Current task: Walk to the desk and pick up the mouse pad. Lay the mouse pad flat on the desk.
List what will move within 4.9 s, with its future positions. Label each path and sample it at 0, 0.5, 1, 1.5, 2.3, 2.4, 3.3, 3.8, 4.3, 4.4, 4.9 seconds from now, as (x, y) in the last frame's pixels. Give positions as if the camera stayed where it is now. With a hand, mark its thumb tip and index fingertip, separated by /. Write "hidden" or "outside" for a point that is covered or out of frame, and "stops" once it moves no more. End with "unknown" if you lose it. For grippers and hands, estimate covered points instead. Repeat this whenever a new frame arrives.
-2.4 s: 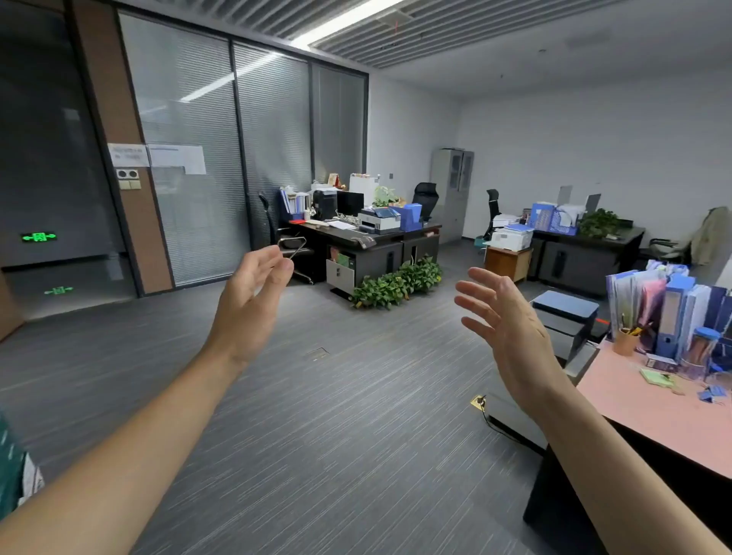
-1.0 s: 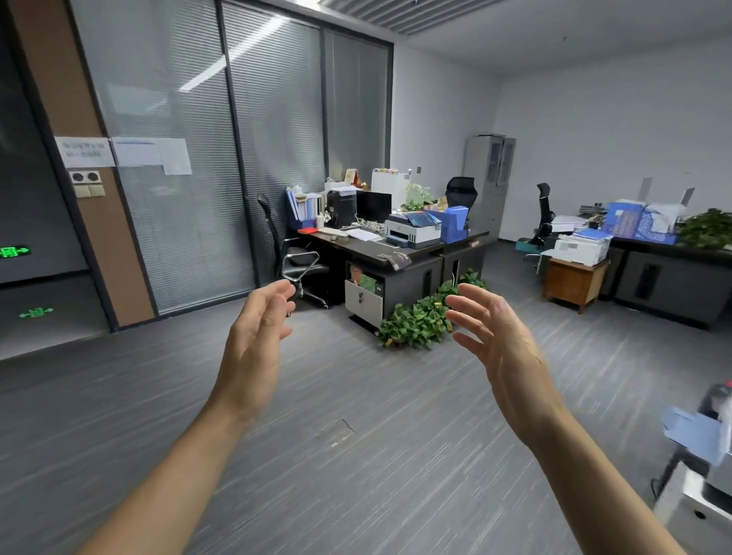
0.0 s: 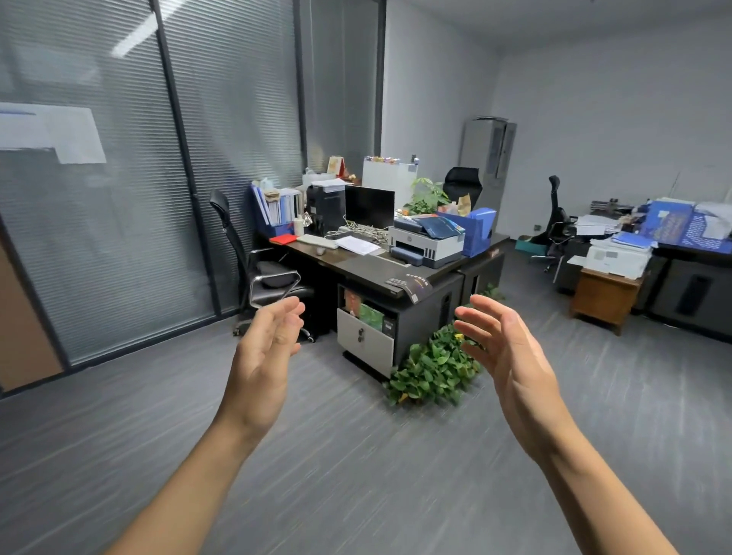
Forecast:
black printed mouse pad: (409, 285) (409, 285) (409, 285) (409, 285) (409, 285) (407, 286) (403, 265) (366, 236) (346, 243) (344, 247) (344, 258)
left hand: (293, 314)/(305, 298) (303, 220)/(306, 220) (320, 206)/(324, 204) (368, 212)/(372, 214) (397, 265)/(399, 268) (399, 265)/(399, 270) (386, 253)/(389, 251) (352, 228)/(353, 225) (335, 234)/(336, 234) (334, 238)/(335, 239) (335, 250)/(337, 249)
right hand: (508, 312)/(467, 298) (402, 215)/(393, 220) (378, 201)/(379, 206) (409, 212)/(412, 218) (429, 276)/(429, 281) (428, 280)/(430, 287) (420, 261)/(420, 261) (383, 232)/(383, 232) (360, 241)/(359, 240) (358, 245)/(357, 245) (359, 258)/(356, 257)

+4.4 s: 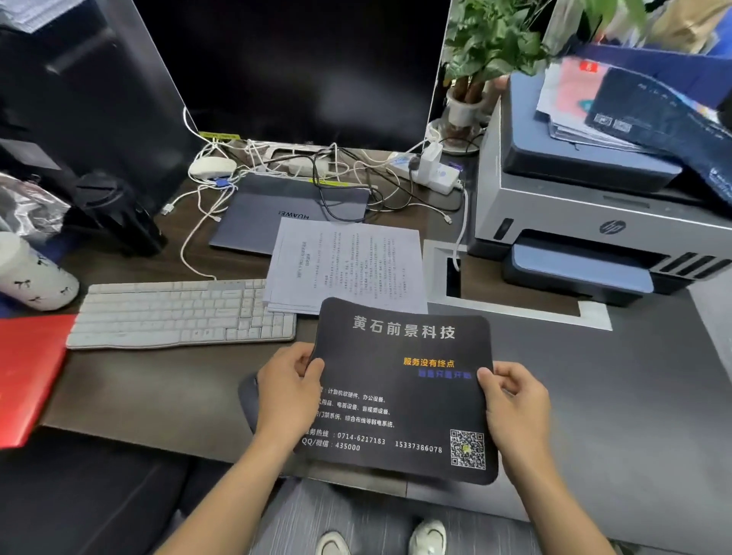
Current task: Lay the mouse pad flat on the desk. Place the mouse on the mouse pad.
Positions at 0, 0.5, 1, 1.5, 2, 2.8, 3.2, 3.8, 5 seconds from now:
dark gray wireless mouse: (249, 400) (249, 400) (249, 400) (249, 400) (249, 400) (249, 400) (249, 400) (259, 395) (402, 364)
left hand: (316, 358)/(319, 354) (321, 368)/(323, 358) (323, 364)/(321, 358) (375, 374)/(379, 336) (355, 358)/(335, 318) (366, 455)/(365, 405) (353, 452)/(331, 395) (281, 411)/(216, 379) (391, 378)/(376, 347)
right hand: (484, 374)/(478, 375) (460, 383)/(457, 389) (455, 376)/(458, 380) (371, 366)/(379, 332) (422, 365)/(443, 334) (371, 447)/(390, 399) (417, 458)/(439, 403) (321, 410)/(328, 384) (405, 381)/(408, 361)

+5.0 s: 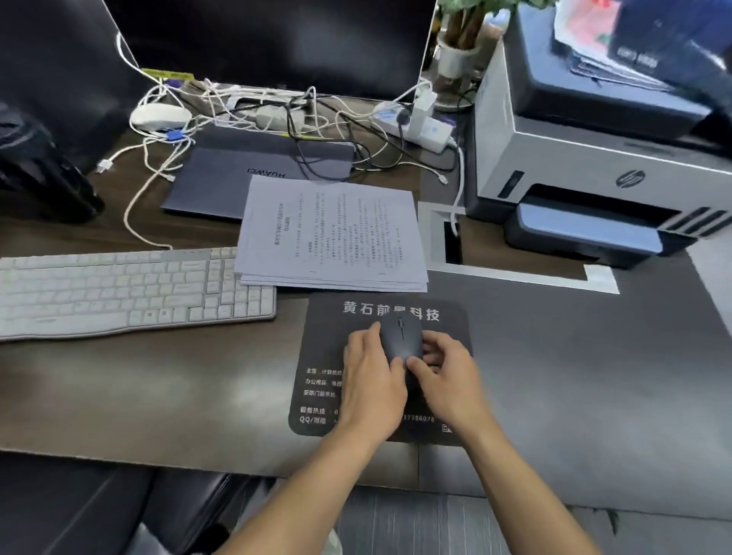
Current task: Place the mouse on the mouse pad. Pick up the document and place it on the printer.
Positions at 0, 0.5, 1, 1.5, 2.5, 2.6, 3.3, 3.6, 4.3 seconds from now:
dark gray wireless mouse: (401, 340) (402, 343) (411, 354) (411, 354) (411, 354) (411, 354) hidden hidden hidden
white printed document: (332, 233) (332, 233) (332, 233) (332, 233) (323, 177) (336, 163) (548, 38) (691, 14) (649, 87)
left hand: (396, 356)/(375, 321) (404, 358)/(377, 322) (311, 289)/(300, 264) (260, 214)/(238, 211) (260, 120)/(280, 105) (261, 83)/(284, 63) outside outside (639, 44)/(628, 33)
right hand: (410, 359)/(412, 336) (412, 359)/(418, 338) (433, 282)/(434, 270) (347, 245)/(355, 220) (351, 119)/(356, 85) (368, 88)/(362, 83) outside outside outside/(728, 66)

